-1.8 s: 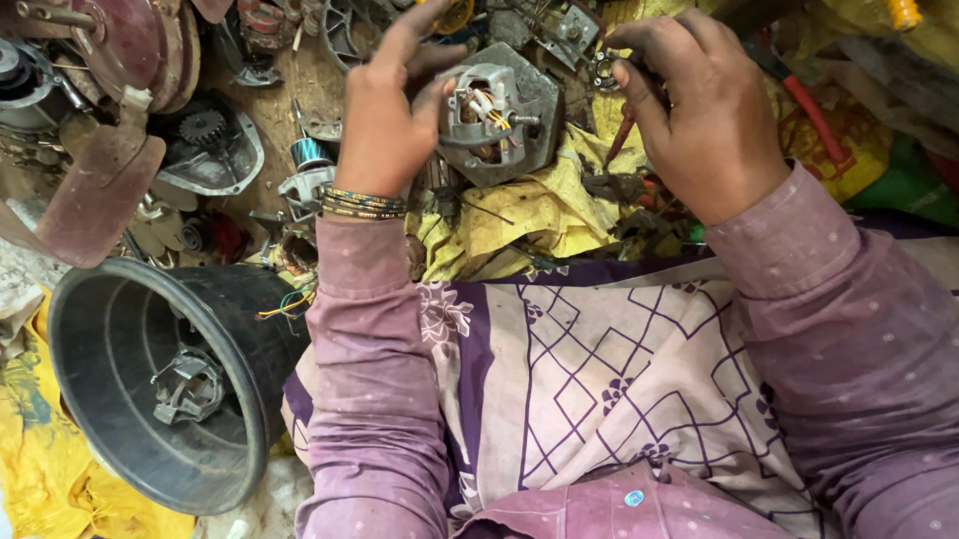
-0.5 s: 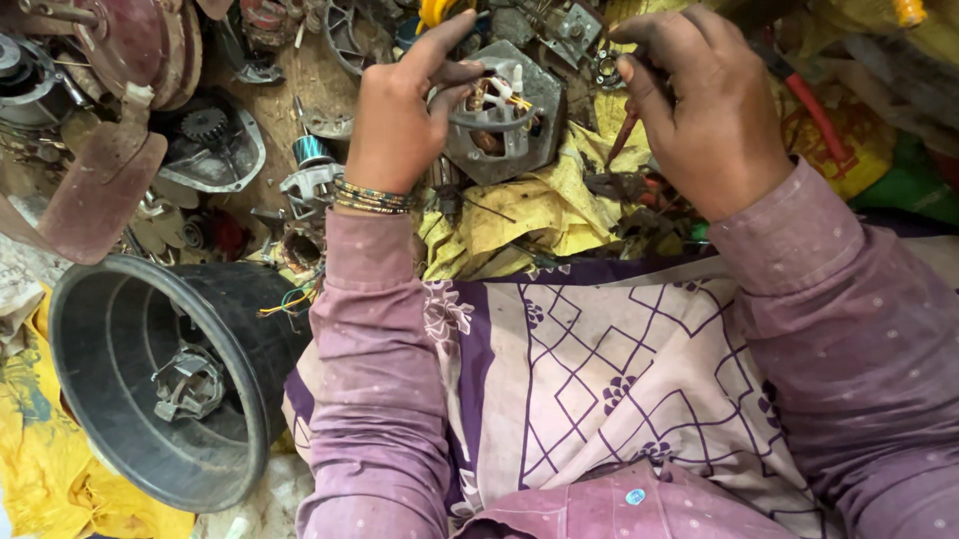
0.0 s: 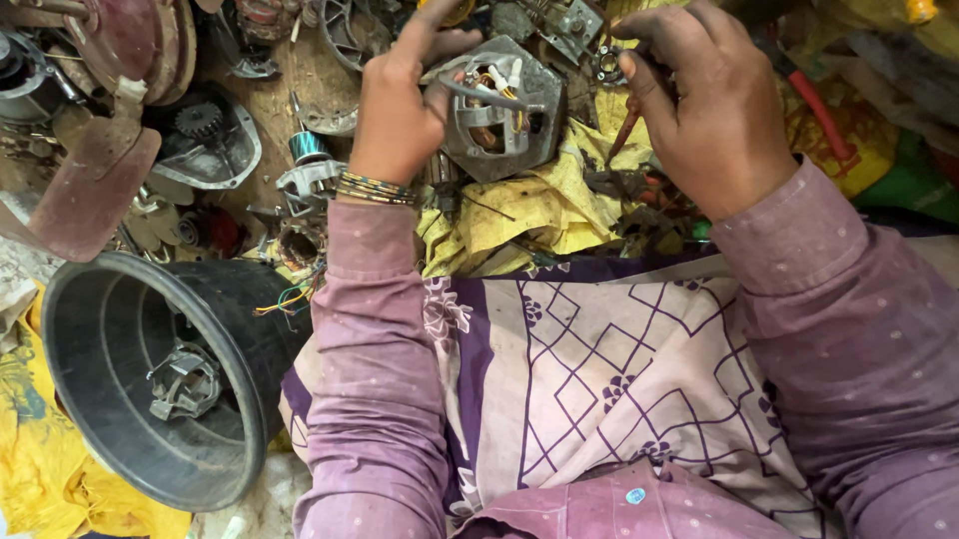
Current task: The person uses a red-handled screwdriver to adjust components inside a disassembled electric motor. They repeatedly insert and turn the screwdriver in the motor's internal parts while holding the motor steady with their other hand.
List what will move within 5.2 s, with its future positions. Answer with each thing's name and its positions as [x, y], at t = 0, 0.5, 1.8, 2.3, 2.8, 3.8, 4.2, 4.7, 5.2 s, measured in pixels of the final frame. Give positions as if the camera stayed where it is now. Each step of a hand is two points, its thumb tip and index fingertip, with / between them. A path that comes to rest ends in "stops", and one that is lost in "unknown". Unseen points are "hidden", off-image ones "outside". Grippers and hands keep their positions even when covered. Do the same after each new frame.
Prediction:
grey electric motor with wires: [485, 106] [488, 105] [489, 112] [488, 111] [489, 106] [362, 44] [513, 94] [502, 99] [494, 94]
red-handled screwdriver: [634, 109] [632, 109] [631, 110] [631, 109] [634, 111] [637, 102] [636, 107] [648, 113] [656, 186]
left hand: [453, 68]/outside [467, 71]/outside [473, 69]/outside [498, 55]/[489, 8] [458, 153]/[436, 60] [443, 75]/[321, 16] [518, 172]/[478, 90] [448, 37]/[444, 36] [453, 46]/[462, 43]
right hand: [638, 60]/[637, 39] [635, 58]/[634, 38] [634, 57]/[631, 34] [632, 56]/[629, 27] [637, 57]/[636, 35] [629, 52]/[628, 32] [631, 58]/[629, 37] [631, 73]/[654, 58] [669, 186]/[694, 151]

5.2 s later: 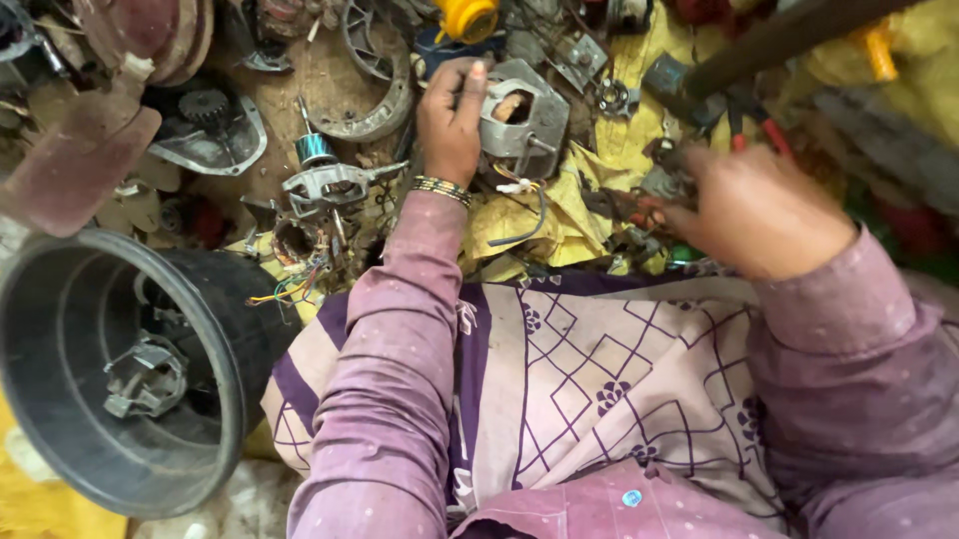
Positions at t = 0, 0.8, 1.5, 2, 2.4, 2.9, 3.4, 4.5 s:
grey electric motor with wires: [509, 120] [531, 122] [535, 120] [537, 116] [538, 117] [534, 120] [533, 113] [534, 112]
red-handled screwdriver: [656, 211] [632, 179] [621, 157] [629, 156] [646, 154] [613, 150] [630, 151] [633, 132]
left hand: [478, 72]/[484, 71] [492, 57]/[496, 76] stops
right hand: [669, 212]/[690, 183] [674, 224]/[673, 179] [657, 200]/[651, 160] [665, 198]/[665, 156] [690, 169]/[677, 176] [652, 174]/[635, 135] [672, 181]/[643, 154] [671, 156]/[647, 130]

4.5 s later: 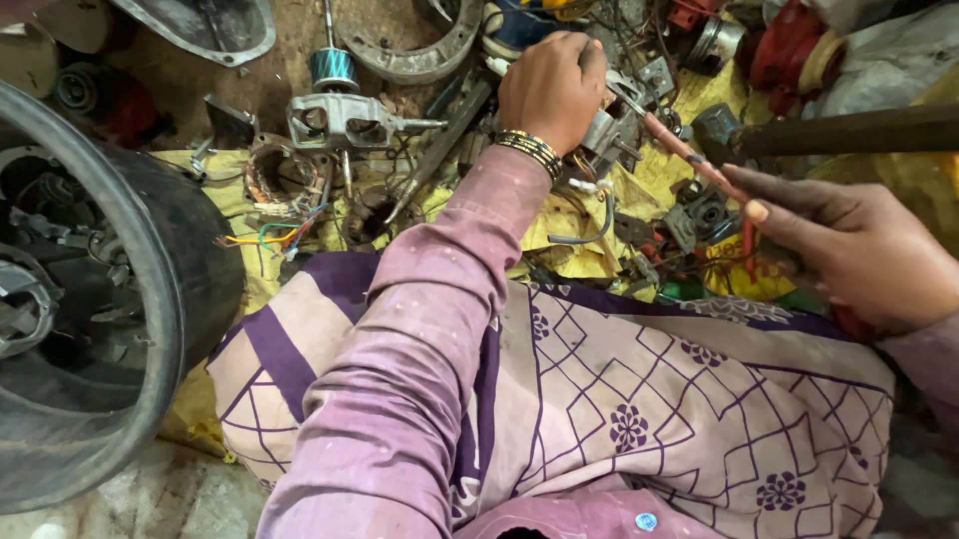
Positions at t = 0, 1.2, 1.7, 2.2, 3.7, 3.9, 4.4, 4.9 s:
grey electric motor with wires: [608, 118] [606, 114] [608, 113] [602, 114] [583, 105] stops
red-handled screwdriver: [719, 178] [726, 175] [729, 172] [720, 160] [749, 177] [762, 172] [740, 179] [740, 178]
left hand: [596, 42]/[587, 61] [583, 36]/[574, 49] [588, 32]/[583, 58] [588, 40]/[578, 54] [561, 26]/[556, 34] [563, 28]/[556, 36] stops
right hand: [758, 215]/[728, 181] [774, 206]/[734, 182] [772, 200]/[734, 174] [760, 202]/[737, 155] [795, 218]/[812, 193] [804, 225]/[822, 205] [810, 216]/[795, 205] [805, 210]/[785, 206]

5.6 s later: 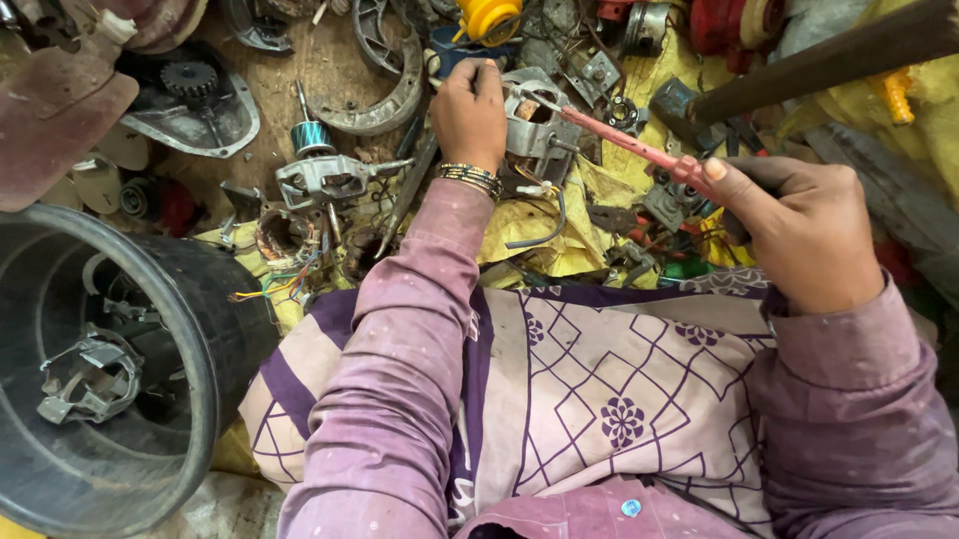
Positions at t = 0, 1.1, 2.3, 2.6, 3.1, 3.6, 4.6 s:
red-handled screwdriver: [649, 153] [638, 162] [647, 164] [647, 166] [639, 165] [638, 158] [599, 115]
right hand: [712, 167]/[703, 170] [687, 206]/[696, 164] [686, 190]/[704, 151] [678, 198]/[692, 172] [667, 203]/[684, 166] [674, 206]/[668, 157] [597, 183]/[620, 151]

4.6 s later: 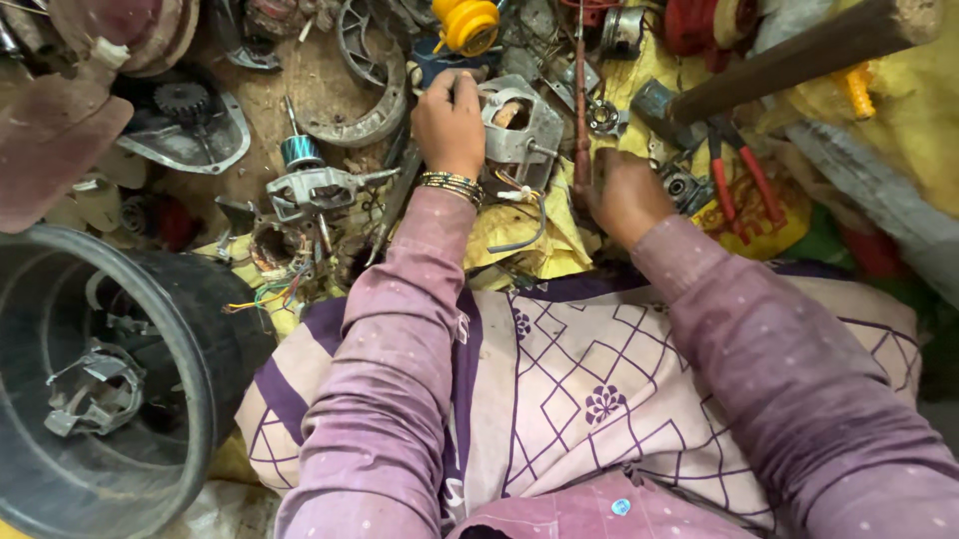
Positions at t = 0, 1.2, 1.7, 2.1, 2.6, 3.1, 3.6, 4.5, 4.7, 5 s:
red-handled screwdriver: [581, 120] [632, 163] [635, 149] [634, 147] [631, 146] [646, 135] [641, 135] [638, 140] [644, 126] [643, 127]
left hand: [464, 74]/[469, 74] [475, 71]/[479, 74] stops
right hand: [582, 186]/[603, 155] [683, 184]/[662, 184] [685, 178]/[677, 148] [683, 174]/[675, 147] [679, 170]/[671, 144] [699, 155]/[681, 144] [694, 156]/[683, 135] [706, 132]/[686, 133] [696, 153]/[698, 124] [716, 111]/[703, 101]

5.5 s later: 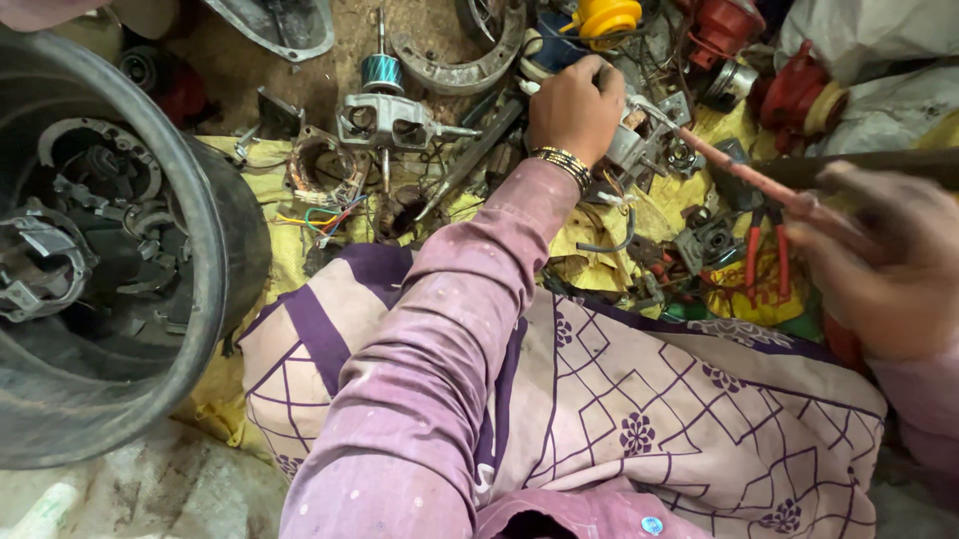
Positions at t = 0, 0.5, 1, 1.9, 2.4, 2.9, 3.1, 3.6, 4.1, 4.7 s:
red-handled screwdriver: [766, 184] [753, 188] [745, 194] [747, 192] [763, 173] [752, 183] [753, 178] [756, 182] [752, 187] [763, 180]
right hand: [822, 228]/[840, 179] [785, 245]/[802, 199] [782, 245]/[783, 214] [789, 237]/[785, 212] [804, 216]/[810, 194] [796, 218]/[800, 190] [796, 227]/[817, 179] [801, 226]/[814, 186] [794, 223]/[799, 198] [802, 248]/[815, 202]

